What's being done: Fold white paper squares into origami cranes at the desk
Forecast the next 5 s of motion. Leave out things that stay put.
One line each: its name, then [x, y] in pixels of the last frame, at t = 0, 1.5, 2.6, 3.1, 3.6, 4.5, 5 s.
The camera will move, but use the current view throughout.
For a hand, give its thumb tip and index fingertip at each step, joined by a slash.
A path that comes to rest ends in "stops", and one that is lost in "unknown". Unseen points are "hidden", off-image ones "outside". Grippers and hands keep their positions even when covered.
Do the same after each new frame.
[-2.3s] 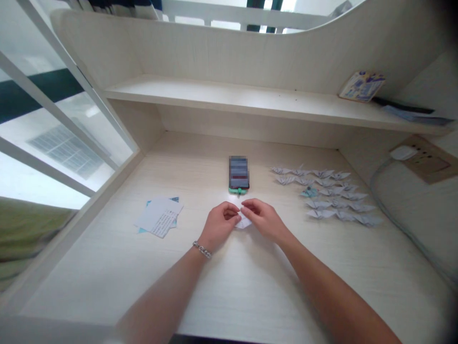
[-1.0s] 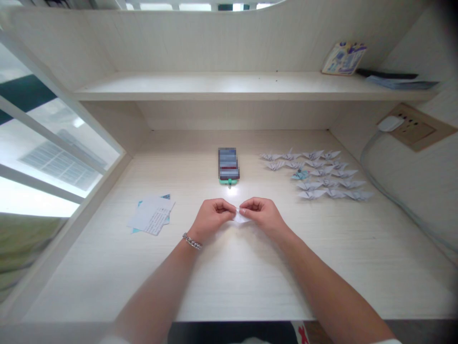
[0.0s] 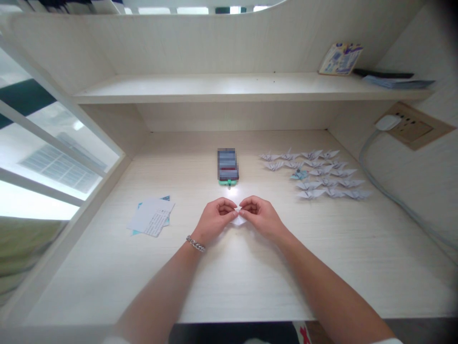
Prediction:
folded white origami paper: [239, 218] [237, 207] [239, 217] stops

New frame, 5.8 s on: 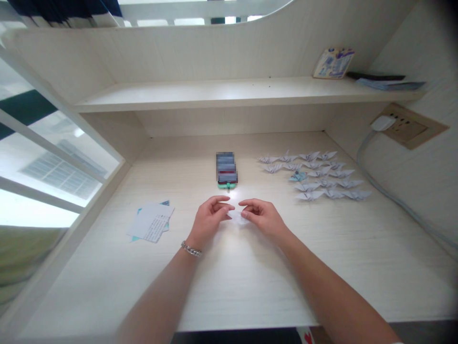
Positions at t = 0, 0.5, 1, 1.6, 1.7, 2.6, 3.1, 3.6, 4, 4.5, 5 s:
left hand: [231, 211]/[231, 202] [236, 211]/[234, 211] [237, 214]/[238, 211] [237, 214]/[237, 210] [237, 214]/[238, 211] [238, 217]/[238, 215] [236, 216]/[238, 215] [236, 216]/[238, 215] [236, 217]/[238, 216] [236, 214]/[237, 210] [237, 215]/[235, 210]

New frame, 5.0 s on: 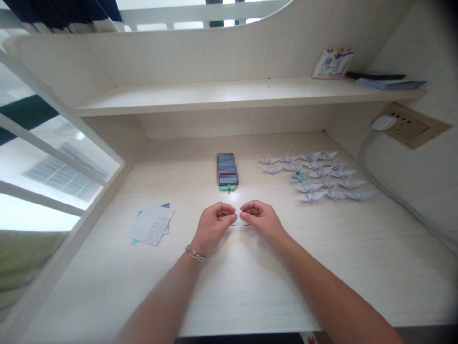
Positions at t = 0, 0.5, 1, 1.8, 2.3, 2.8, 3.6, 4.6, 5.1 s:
folded white origami paper: [239, 220] [238, 218] [239, 222] [237, 221] [239, 211] [233, 203] [238, 219] stops
left hand: [237, 217]/[235, 212] [235, 217]/[237, 210] [237, 219]/[236, 214] [234, 220]/[236, 212] [230, 212]/[231, 207] [227, 208]/[227, 200] [236, 217]/[238, 212] [236, 220]/[239, 219] [234, 218]/[237, 215]
right hand: [241, 216]/[242, 211] [241, 217]/[242, 212] [243, 220]/[241, 216] [244, 219]/[244, 213] [252, 207]/[247, 203] [243, 209]/[238, 203] [240, 216]/[239, 220] stops

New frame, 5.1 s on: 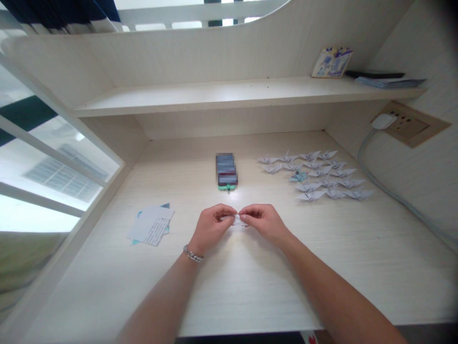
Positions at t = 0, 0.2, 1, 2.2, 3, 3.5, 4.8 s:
folded white origami paper: [238, 221] [239, 222] [235, 220] [237, 220] [239, 224] [238, 221] [237, 207]
right hand: [242, 218]/[238, 217] [242, 218]/[238, 218] [242, 218]/[241, 215] [241, 218]/[238, 219] [244, 219]/[239, 221] [248, 217]/[241, 217] [242, 210]/[241, 208]

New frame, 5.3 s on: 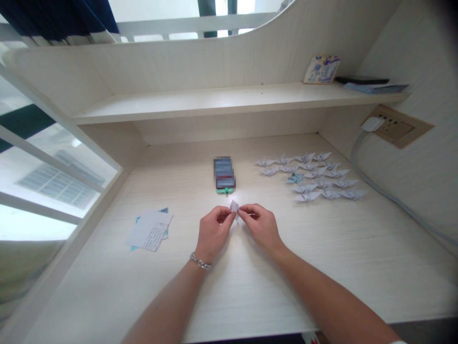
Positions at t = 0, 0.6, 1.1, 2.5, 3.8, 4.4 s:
folded white origami paper: [235, 209] [235, 209] [238, 208] [240, 209] [235, 219] [237, 224]

